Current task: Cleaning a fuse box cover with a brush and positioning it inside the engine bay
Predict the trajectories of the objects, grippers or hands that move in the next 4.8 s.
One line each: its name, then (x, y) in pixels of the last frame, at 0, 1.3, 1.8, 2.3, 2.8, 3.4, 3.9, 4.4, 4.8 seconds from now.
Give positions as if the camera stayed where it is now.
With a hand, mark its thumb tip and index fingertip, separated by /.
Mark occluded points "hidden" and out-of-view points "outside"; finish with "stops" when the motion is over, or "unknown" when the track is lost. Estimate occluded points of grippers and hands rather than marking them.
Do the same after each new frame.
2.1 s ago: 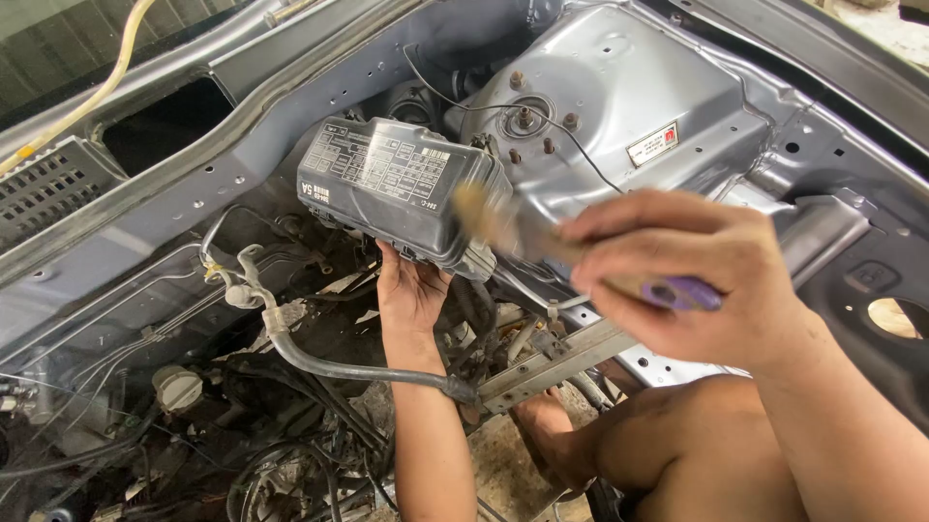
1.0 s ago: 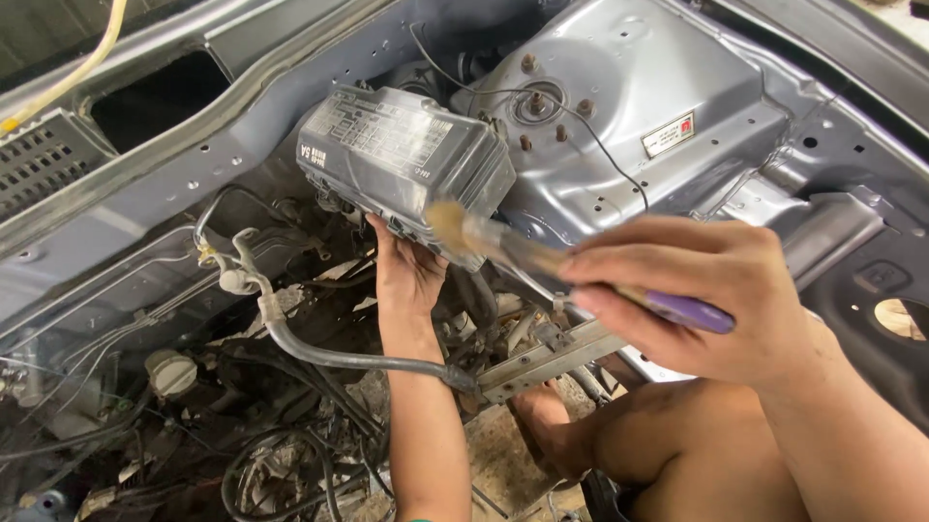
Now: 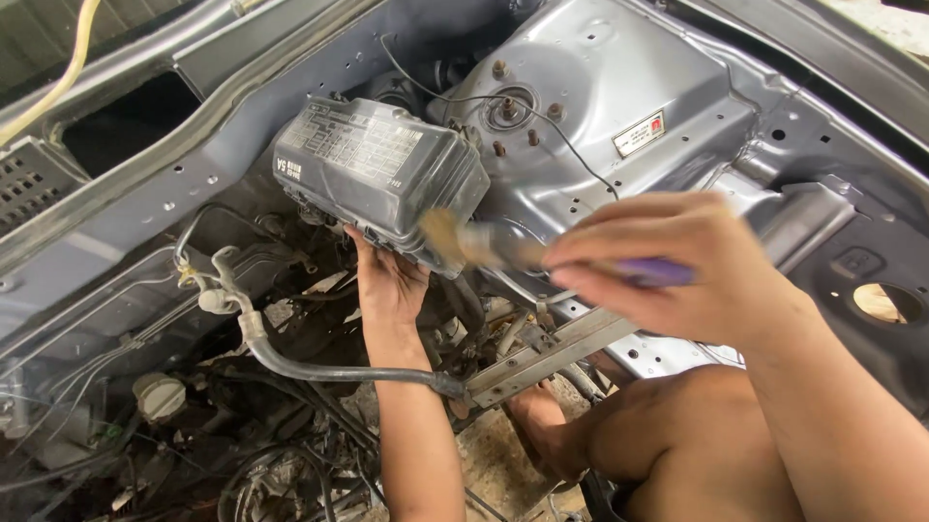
paintbrush with purple-tipped handle: (549, 255) (581, 175) (574, 195) (549, 263) (523, 293) (538, 263) (516, 302) (506, 301) (555, 268)
left hand: (350, 231)/(392, 201) (350, 229)/(392, 198) (349, 230)/(393, 200) (353, 230)/(388, 195) (355, 232)/(392, 199) (356, 233)/(402, 200) (358, 235)/(405, 208) (374, 237)/(411, 219) (375, 240)/(407, 213)
right hand: (566, 282)/(550, 275) (578, 194)/(574, 179) (601, 178)/(581, 176) (553, 255)/(536, 258) (517, 285)/(517, 287) (538, 270)/(537, 266) (509, 321)/(512, 312) (518, 349)/(509, 336) (530, 300)/(541, 290)

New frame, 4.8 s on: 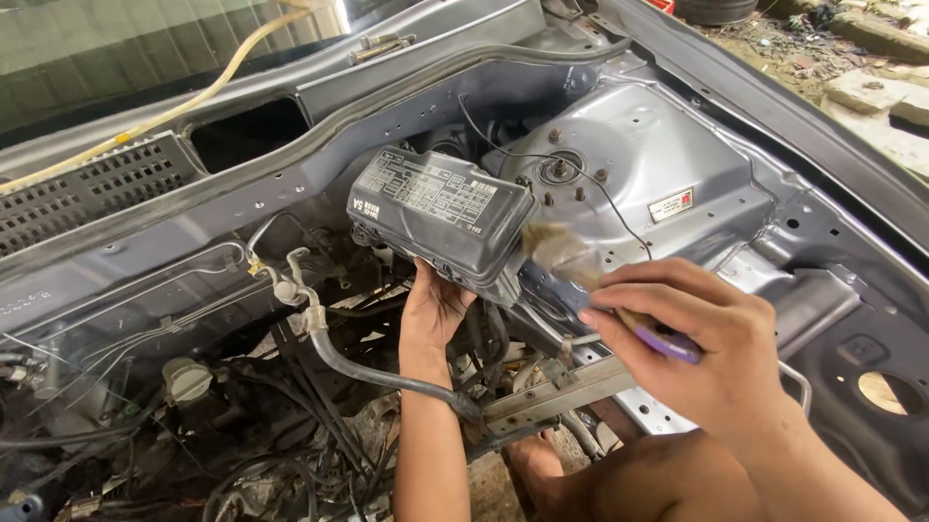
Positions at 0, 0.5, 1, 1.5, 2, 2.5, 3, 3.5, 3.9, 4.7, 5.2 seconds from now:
black fuse box: (440, 220) (449, 221) (450, 218) (458, 222) (448, 232) (436, 225) (429, 223) (436, 223) (431, 226) (447, 241) (452, 234)
paintbrush with purple-tipped handle: (607, 290) (593, 309) (590, 299) (624, 318) (571, 165) (566, 257) (537, 254) (533, 257) (531, 253) (435, 150) (434, 157)
left hand: (420, 260)/(449, 242) (428, 266)/(453, 249) (434, 266)/(459, 250) (436, 265)/(459, 254) (432, 275)/(455, 255) (441, 272)/(458, 261) (441, 267)/(455, 268) (445, 267)/(462, 260) (443, 265)/(460, 256) (457, 264)/(472, 255) (456, 266)/(471, 259)
right hand: (581, 315)/(593, 307) (619, 326)/(625, 293) (597, 328)/(614, 312) (645, 303)/(646, 279) (544, 206)/(540, 194) (451, 287)/(514, 166) (422, 290)/(467, 160) (432, 296)/(474, 199) (431, 295)/(477, 197) (334, 241)/(383, 168) (333, 240)/(382, 151)

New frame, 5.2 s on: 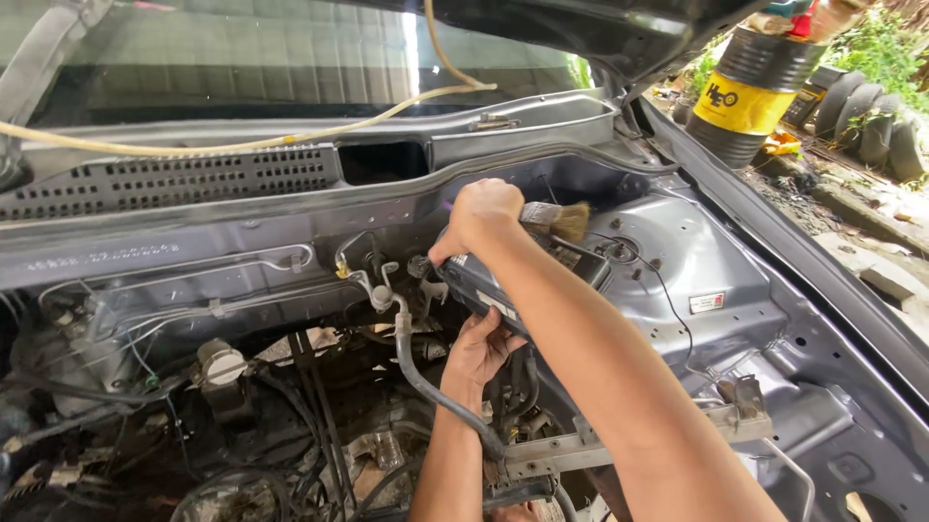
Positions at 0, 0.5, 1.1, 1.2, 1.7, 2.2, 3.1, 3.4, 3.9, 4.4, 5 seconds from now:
black fuse box: (508, 283) (512, 277) (516, 272) (516, 270) (507, 273) (538, 274) (525, 279) (522, 279) (526, 274) (539, 298) (536, 303)
paintbrush with purple-tipped handle: (525, 213) (530, 191) (534, 169) (538, 166) (603, 121) (642, 220) (535, 188) (517, 201) (523, 189) (402, 243) (386, 247)
left hand: (495, 313)/(507, 311) (498, 302)/(511, 304) (494, 307)/(513, 294) (489, 293)/(517, 285) (497, 279)/(519, 286) (467, 279)/(518, 288) (469, 286)/(508, 295) (469, 282)/(510, 292) (472, 285)/(515, 295) (493, 297)/(517, 308) (498, 290)/(512, 296)
right hand: (422, 261)/(478, 198) (437, 265)/(479, 202) (482, 214)/(524, 205) (493, 209)/(521, 210) (601, 126)/(595, 132) (617, 262)/(631, 262) (484, 215)/(531, 223) (477, 219)/(520, 223) (495, 212)/(536, 219) (391, 268)/(392, 264) (383, 261)/(407, 262)

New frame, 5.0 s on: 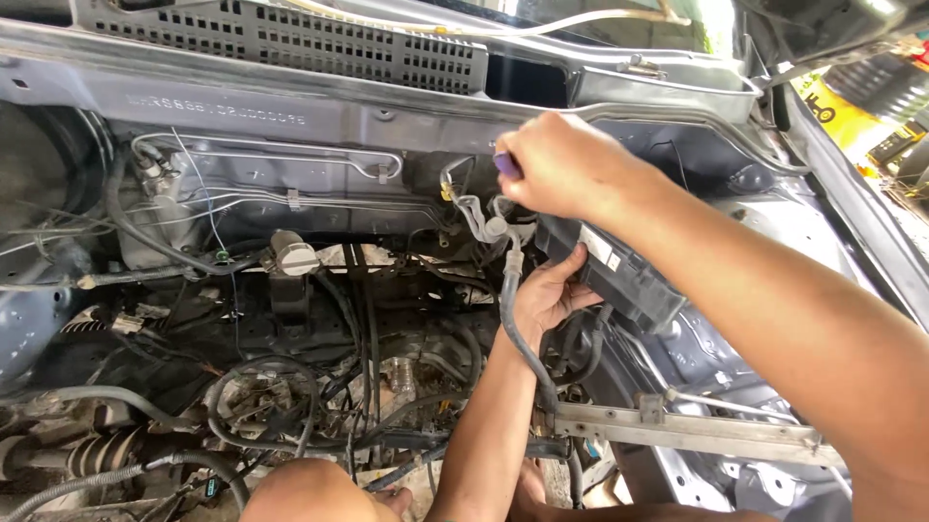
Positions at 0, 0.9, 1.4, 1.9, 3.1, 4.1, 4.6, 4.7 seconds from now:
black fuse box: (617, 271) (630, 236) (603, 233) (610, 230) (625, 228) (623, 221) (623, 222) (616, 225)
paintbrush with purple-tipped handle: (511, 170) (781, 326) (812, 385) (788, 378) (834, 351) (793, 355) (814, 369) (824, 338)
left hand: (582, 248)/(590, 258) (577, 249)/(593, 260) (558, 244)/(578, 260) (564, 234)/(584, 247) (618, 241)/(612, 239) (605, 237)/(609, 234) stops
right hand: (504, 184)/(527, 191) (790, 316)/(782, 335) (833, 392)/(804, 404) (790, 375)/(767, 389) (814, 387)/(834, 364) (785, 389)/(800, 371) (817, 399)/(815, 380) (824, 359)/(820, 350)

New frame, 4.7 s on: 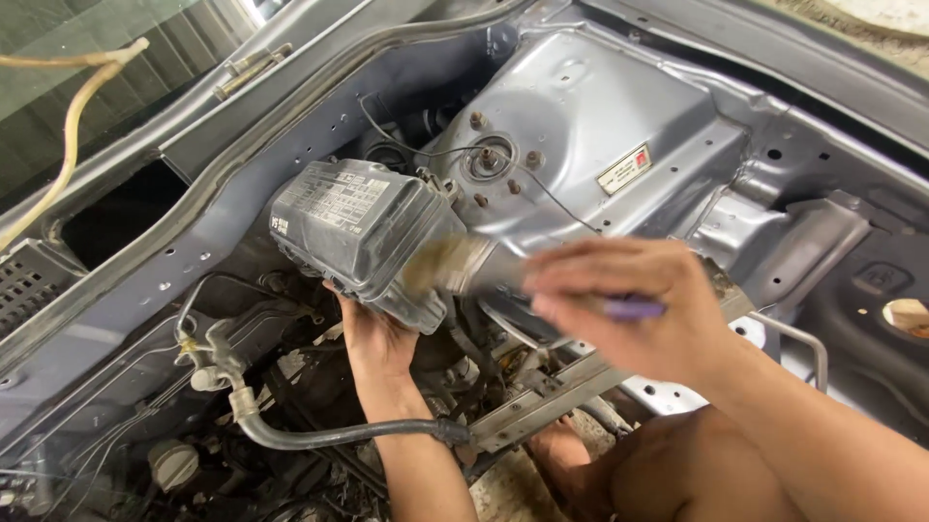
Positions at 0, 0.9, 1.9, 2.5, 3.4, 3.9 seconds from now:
black fuse box: (367, 236) (366, 236) (367, 234) (369, 233) (370, 221) (371, 218)
paintbrush with purple-tipped handle: (527, 280) (519, 359) (496, 352) (540, 289) (493, 360) (483, 367)
left hand: (334, 276)/(380, 237) (327, 279)/(377, 242) (327, 281)/(373, 242) (328, 279)/(376, 244) (342, 285)/(369, 261) (337, 278)/(375, 258)
right hand: (540, 305)/(529, 298) (531, 394)/(510, 394) (524, 403)/(514, 406) (532, 327)/(532, 317) (491, 435)/(481, 386) (484, 434)/(471, 398)

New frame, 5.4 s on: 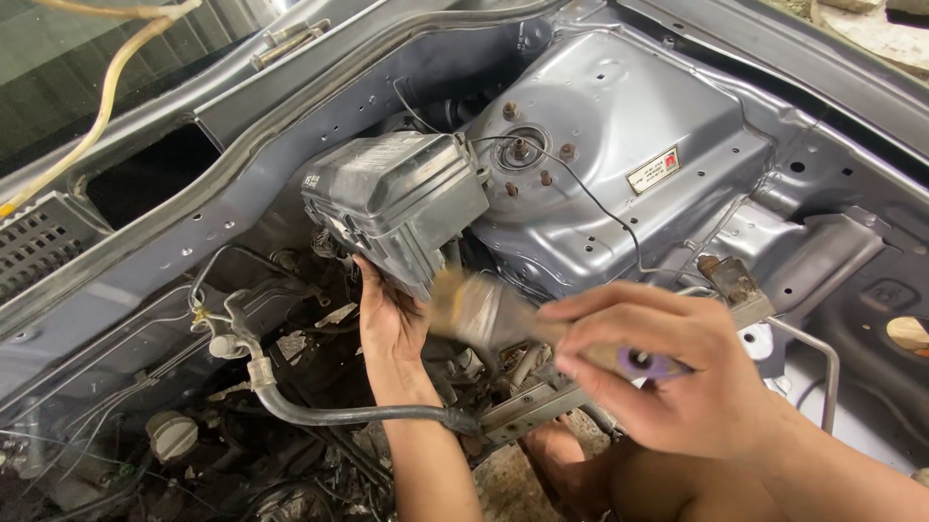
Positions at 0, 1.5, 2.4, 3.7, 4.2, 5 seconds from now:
black fuse box: (393, 204) (400, 230) (406, 242) (400, 229) (367, 297) (400, 239)
paintbrush with purple-tipped handle: (549, 331) (614, 274) (662, 227) (712, 193) (647, 218) (557, 321)
left hand: (358, 262)/(391, 232) (392, 286)/(415, 275) (383, 306)/(412, 293) (359, 203)/(398, 219) (304, 298)/(355, 265) (353, 245)/(341, 256)
right hand: (556, 364)/(559, 359) (626, 295)/(645, 258) (653, 244)/(673, 230) (722, 199)/(738, 184) (656, 210)/(680, 198) (528, 344)/(536, 334)

